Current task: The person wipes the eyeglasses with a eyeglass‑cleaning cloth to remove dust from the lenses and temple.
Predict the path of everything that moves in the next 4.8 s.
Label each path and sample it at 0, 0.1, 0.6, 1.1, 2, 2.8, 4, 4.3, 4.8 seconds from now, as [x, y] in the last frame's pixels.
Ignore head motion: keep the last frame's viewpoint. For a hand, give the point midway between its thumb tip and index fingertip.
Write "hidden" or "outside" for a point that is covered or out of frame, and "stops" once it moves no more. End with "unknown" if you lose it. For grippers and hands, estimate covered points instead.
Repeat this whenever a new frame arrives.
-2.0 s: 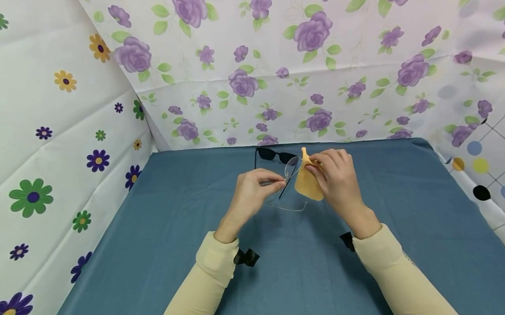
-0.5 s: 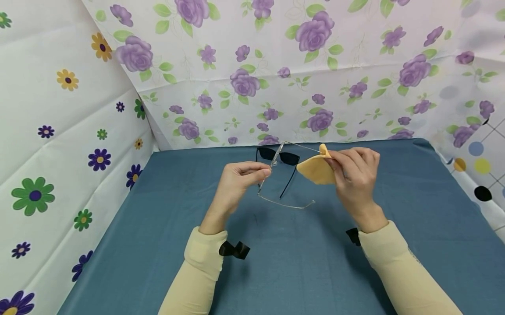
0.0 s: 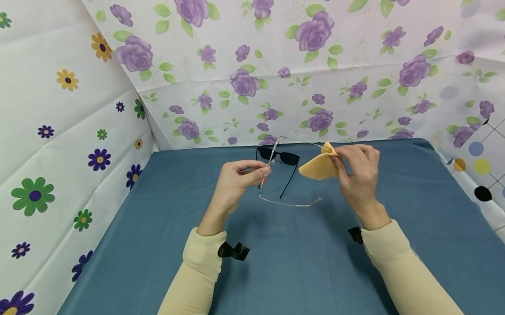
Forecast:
thin metal-framed eyeglasses: [270, 164] [270, 164] [261, 159] [258, 156] [258, 157] [268, 161] [255, 157] [249, 156] [244, 156]
yellow cleaning cloth: [320, 164] [320, 164] [327, 161] [324, 164] [328, 177] [276, 185] [282, 188] [286, 186] [299, 180]
left hand: [265, 168] [264, 168] [258, 162] [256, 160] [256, 160] [265, 163] [254, 160] [247, 159] [243, 157]
right hand: [326, 153] [326, 153] [333, 149] [327, 151] [327, 156] [274, 191] [282, 187] [286, 186] [295, 179]

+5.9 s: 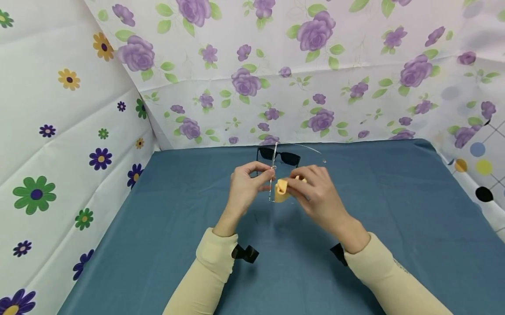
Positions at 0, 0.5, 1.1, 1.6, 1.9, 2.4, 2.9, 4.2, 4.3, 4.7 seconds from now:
thin metal-framed eyeglasses: [273, 170] [267, 165] [270, 166] [268, 166] [258, 163] [248, 157] [245, 156] [276, 170] stops
yellow cleaning cloth: [282, 190] [270, 198] [277, 201] [278, 204] [284, 198] [293, 190] [299, 186] [308, 169] [307, 170] [309, 175]
left hand: [271, 170] [265, 166] [269, 166] [267, 167] [257, 163] [246, 157] [243, 155] [271, 168] stops
right hand: [282, 186] [270, 203] [271, 202] [275, 203] [281, 197] [290, 189] [299, 182] [309, 161] stops

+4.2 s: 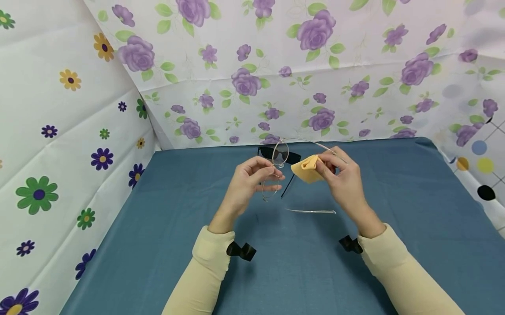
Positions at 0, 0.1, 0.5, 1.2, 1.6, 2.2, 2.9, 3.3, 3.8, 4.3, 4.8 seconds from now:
thin metal-framed eyeglasses: [276, 170] [279, 170] [280, 171] [283, 174] [286, 179] [285, 178] [282, 180] [281, 179] [284, 181] [279, 176] [276, 173]
yellow cleaning cloth: [308, 169] [307, 170] [309, 174] [304, 177] [304, 176] [300, 171] [296, 174] [296, 173] [299, 171] [302, 166] [293, 170]
left hand: [272, 168] [274, 170] [274, 170] [278, 173] [283, 178] [282, 178] [280, 178] [279, 177] [280, 180] [276, 175] [272, 172]
right hand: [309, 160] [309, 161] [309, 160] [304, 165] [302, 168] [296, 171] [292, 175] [292, 173] [294, 168] [300, 168] [290, 173]

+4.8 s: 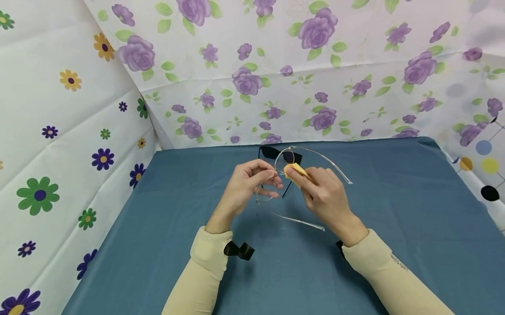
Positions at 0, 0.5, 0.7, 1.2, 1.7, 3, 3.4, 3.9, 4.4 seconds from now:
yellow cleaning cloth: [294, 171] [296, 170] [300, 166] [301, 168] [305, 168] [301, 163] [293, 169] [301, 165] [309, 171]
right hand: [291, 174] [290, 173] [294, 169] [296, 171] [303, 168] [296, 169] [289, 174] [297, 168] [306, 158]

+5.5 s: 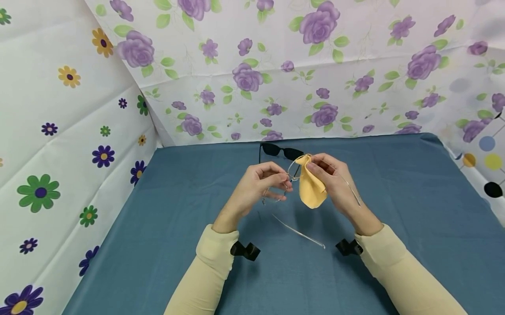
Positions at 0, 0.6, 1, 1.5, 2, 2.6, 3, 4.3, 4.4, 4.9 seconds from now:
thin metal-framed eyeglasses: [289, 177] [306, 153] [309, 149] [308, 151] [302, 164] [295, 183] [296, 186] [285, 166] [285, 166] [278, 161]
yellow cleaning cloth: [312, 183] [325, 171] [327, 167] [329, 168] [325, 175] [323, 186] [321, 188] [302, 193] [305, 194] [305, 197]
left hand: [284, 177] [269, 157] [278, 165] [277, 166] [284, 168] [290, 184] [291, 187] [278, 165] [279, 166] [272, 161]
right hand: [302, 164] [324, 150] [330, 147] [328, 148] [317, 155] [306, 166] [303, 169] [290, 175] stops

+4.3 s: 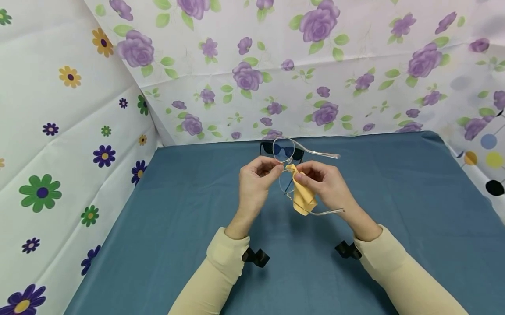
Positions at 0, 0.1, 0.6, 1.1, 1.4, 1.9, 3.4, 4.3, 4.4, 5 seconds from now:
thin metal-framed eyeglasses: [285, 164] [285, 165] [278, 160] [284, 161] [273, 158] [283, 162] [276, 159] [273, 159] [273, 159] [283, 165]
yellow cleaning cloth: [302, 192] [305, 193] [305, 196] [303, 191] [307, 175] [289, 175] [292, 172] [287, 179] stops
left hand: [278, 164] [279, 165] [272, 160] [276, 163] [266, 158] [277, 164] [270, 161] [266, 161] [267, 161] [276, 165]
right hand: [290, 174] [291, 175] [290, 176] [293, 172] [298, 167] [284, 180] [288, 176] [285, 181] [287, 179] [282, 183]

